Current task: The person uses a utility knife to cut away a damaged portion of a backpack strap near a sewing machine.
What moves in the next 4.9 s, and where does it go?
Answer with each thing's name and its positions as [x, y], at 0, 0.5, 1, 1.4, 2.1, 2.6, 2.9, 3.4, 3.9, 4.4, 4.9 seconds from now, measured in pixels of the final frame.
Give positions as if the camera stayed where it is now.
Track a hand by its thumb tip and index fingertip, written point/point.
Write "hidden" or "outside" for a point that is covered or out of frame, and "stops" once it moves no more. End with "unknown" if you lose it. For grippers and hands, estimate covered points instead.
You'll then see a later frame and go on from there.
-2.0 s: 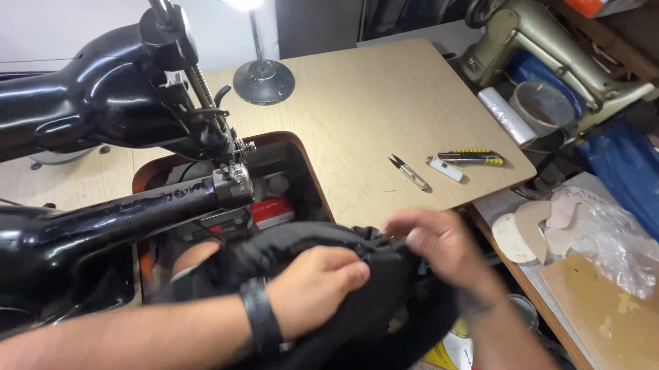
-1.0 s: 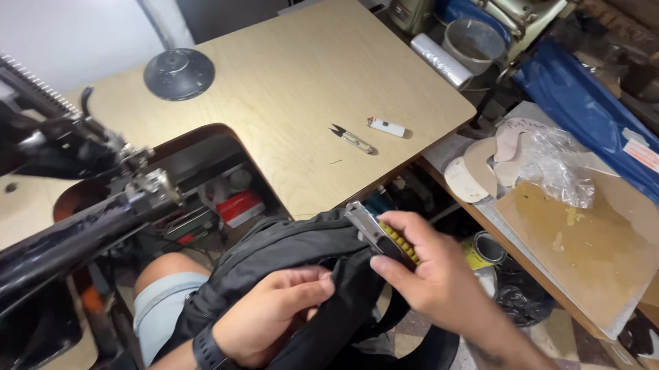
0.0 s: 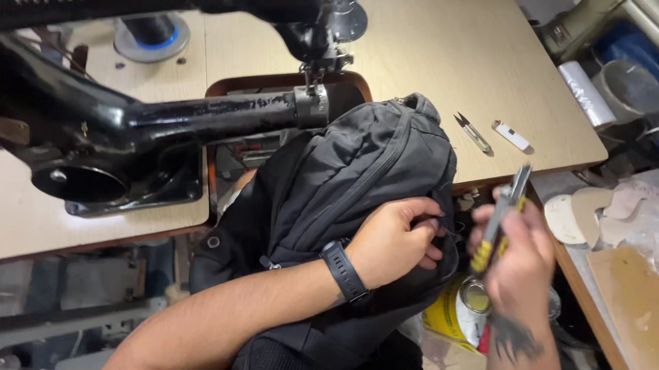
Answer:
black backpack: [335, 226] [325, 223] [317, 225] [316, 227] [324, 227] stops
yellow and black utility knife: [499, 221] [507, 283] [551, 250] [536, 243] [551, 251] [566, 238] [535, 231] [527, 227] [530, 227] [531, 231] [527, 233]
left hand: [433, 222]/[447, 217] [426, 218]/[412, 211] [412, 215]/[408, 222] [415, 214]/[404, 226] [424, 214]/[425, 219] [427, 219]/[429, 223] [426, 220]/[430, 222] [426, 221]/[429, 225] [428, 225]/[426, 231] stops
right hand: [507, 209]/[495, 195] [517, 290]/[505, 261] [555, 258]/[549, 211] [540, 227]/[520, 244] [624, 264]/[568, 208] [566, 246]/[559, 199] [521, 234]/[502, 203] [515, 231]/[488, 203] [518, 230]/[489, 200] [527, 235]/[505, 204] [518, 238]/[493, 205]

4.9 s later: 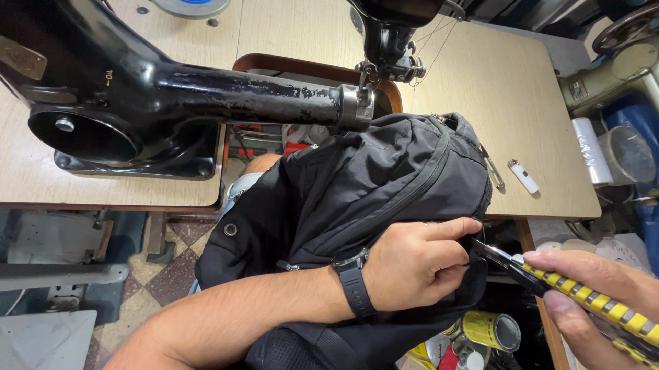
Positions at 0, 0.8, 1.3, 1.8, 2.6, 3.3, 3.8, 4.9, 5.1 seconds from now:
yellow and black utility knife: [577, 294] [586, 296] [579, 301] [578, 302] [577, 317] [577, 334] [529, 281] [592, 336] [589, 329]
left hand: [459, 262]/[458, 267] [455, 275]/[452, 283] [452, 280]/[451, 285] [450, 285]/[447, 290] [437, 307]/[440, 314] [429, 337]/[431, 338] [447, 308]/[453, 307] [468, 310]/[461, 306] [470, 313]/[458, 311]
right hand: [552, 292]/[531, 254] [582, 302]/[560, 266] [553, 296]/[527, 264] [550, 300]/[525, 265] [547, 316]/[519, 282] [566, 338]/[532, 301] [471, 264]/[533, 237] outside/[590, 312] [606, 323]/[557, 297]

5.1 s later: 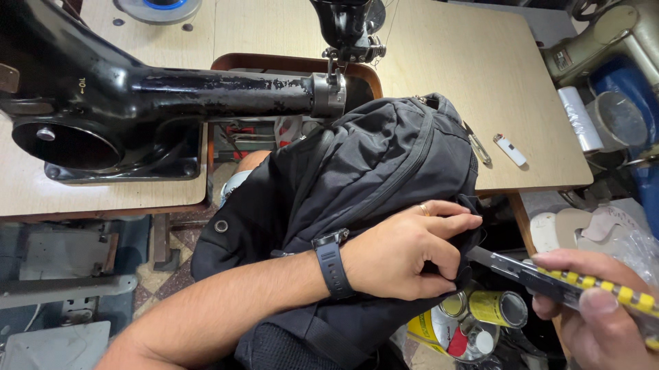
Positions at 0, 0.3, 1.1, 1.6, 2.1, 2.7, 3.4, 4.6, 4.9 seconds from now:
black backpack: [340, 228] [342, 226] [345, 228] [347, 231] [346, 236] [347, 240] [351, 233] stops
yellow and black utility knife: [571, 290] [566, 286] [560, 321] [552, 324] [562, 303] [528, 302] [516, 287] [568, 337] [555, 339]
left hand: [454, 284]/[441, 284] [450, 282]/[439, 286] [419, 312]/[423, 305] [421, 313]/[423, 300] [448, 285]/[450, 275] [463, 259]/[462, 256] [464, 277]/[485, 277] [447, 297]/[440, 300] [439, 298]/[437, 292]
right hand: [586, 281]/[541, 262] [558, 274]/[517, 256] [570, 319]/[531, 289] [552, 311]/[511, 287] [563, 287]/[512, 263] [500, 281]/[530, 281] [464, 277]/[524, 281] [576, 326]/[539, 298] [550, 324]/[521, 294]

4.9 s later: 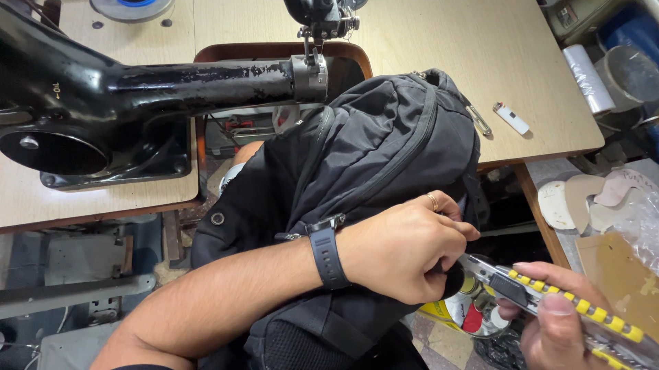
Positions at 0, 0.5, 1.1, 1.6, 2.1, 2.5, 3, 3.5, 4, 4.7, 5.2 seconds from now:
black backpack: [345, 216] [351, 218] [355, 225] [382, 185] [371, 176] [363, 170] stops
yellow and black utility knife: [558, 308] [567, 320] [581, 321] [538, 167] [520, 207] [601, 224] [573, 192] [579, 211] [573, 217] [572, 224] [590, 220]
left hand: [433, 274]/[431, 268] [426, 294]/[418, 279] [441, 233]/[441, 229] [516, 130]/[509, 140] [478, 190]/[485, 179] [452, 202]/[440, 212] [461, 222]/[446, 226] [450, 234]/[444, 241] [450, 245]/[435, 253] [439, 261]/[425, 258] [427, 263]/[424, 257]
right hand: [551, 293]/[523, 265] [571, 312]/[545, 281] [581, 306]/[588, 302] [500, 173]/[497, 132] [482, 201]/[494, 182] outside/[623, 194] [562, 174]/[536, 177] [568, 210]/[545, 192] [556, 207]/[535, 196] [589, 211]/[556, 208] [597, 200]/[572, 206]

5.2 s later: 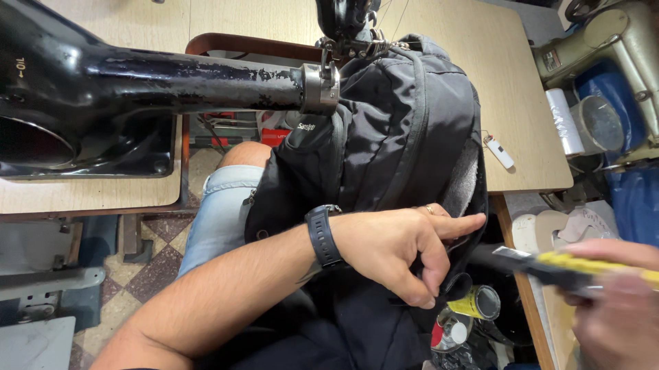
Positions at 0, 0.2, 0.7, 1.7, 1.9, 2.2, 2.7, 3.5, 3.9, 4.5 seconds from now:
black backpack: [369, 201] [369, 202] [368, 207] [369, 201] [372, 202] [370, 201] [372, 202] [378, 207] stops
yellow and black utility knife: [582, 272] [615, 257] [535, 247] [573, 301] [577, 307] [574, 324] [569, 329] [564, 334] [562, 333] [568, 343]
left hand: [428, 303]/[424, 296] [440, 297]/[428, 291] [476, 261]/[481, 250] [454, 275]/[439, 273] [455, 278]/[443, 276] [457, 278]/[445, 272] [436, 295]/[429, 292] [437, 317]/[419, 299] [428, 310]/[420, 296] [423, 296]/[416, 280]
right hand: [592, 256]/[564, 255] [624, 255]/[644, 218] [482, 236]/[526, 208] unknown

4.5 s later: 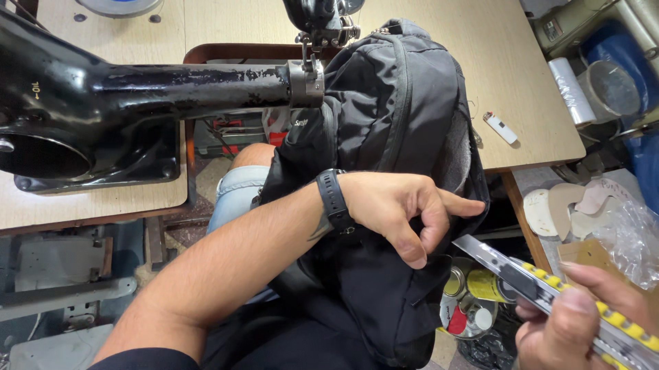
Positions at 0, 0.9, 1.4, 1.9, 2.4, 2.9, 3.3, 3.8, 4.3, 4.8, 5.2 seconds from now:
black backpack: [373, 193] [367, 195] [382, 205] stops
yellow and black utility knife: [566, 303] [585, 299] [555, 276] [585, 317] [600, 314] [615, 311] [497, 276] [581, 278] [616, 270] outside [589, 272]
narrow black fabric strip: hidden [450, 276] [507, 238] [297, 219] [273, 350] [377, 207] [408, 193] [399, 193] [436, 224] [487, 245] [478, 256]
left hand: [418, 268]/[411, 254] [423, 258]/[421, 253] [488, 252]/[476, 256] [243, 185]/[228, 162] [330, 323]/[301, 319] [366, 188]/[342, 198] [428, 217]/[407, 220] [393, 189]/[370, 220] [435, 215]/[419, 243] [465, 279]/[416, 287] [463, 294]/[433, 303]
right hand: [570, 287]/[566, 266] [604, 326]/[615, 284] [506, 244]/[495, 228] [544, 266]/[528, 268] [339, 348]/[321, 284] [563, 259]/[548, 250] [451, 264]/[453, 275] [536, 249]/[516, 261] unknown

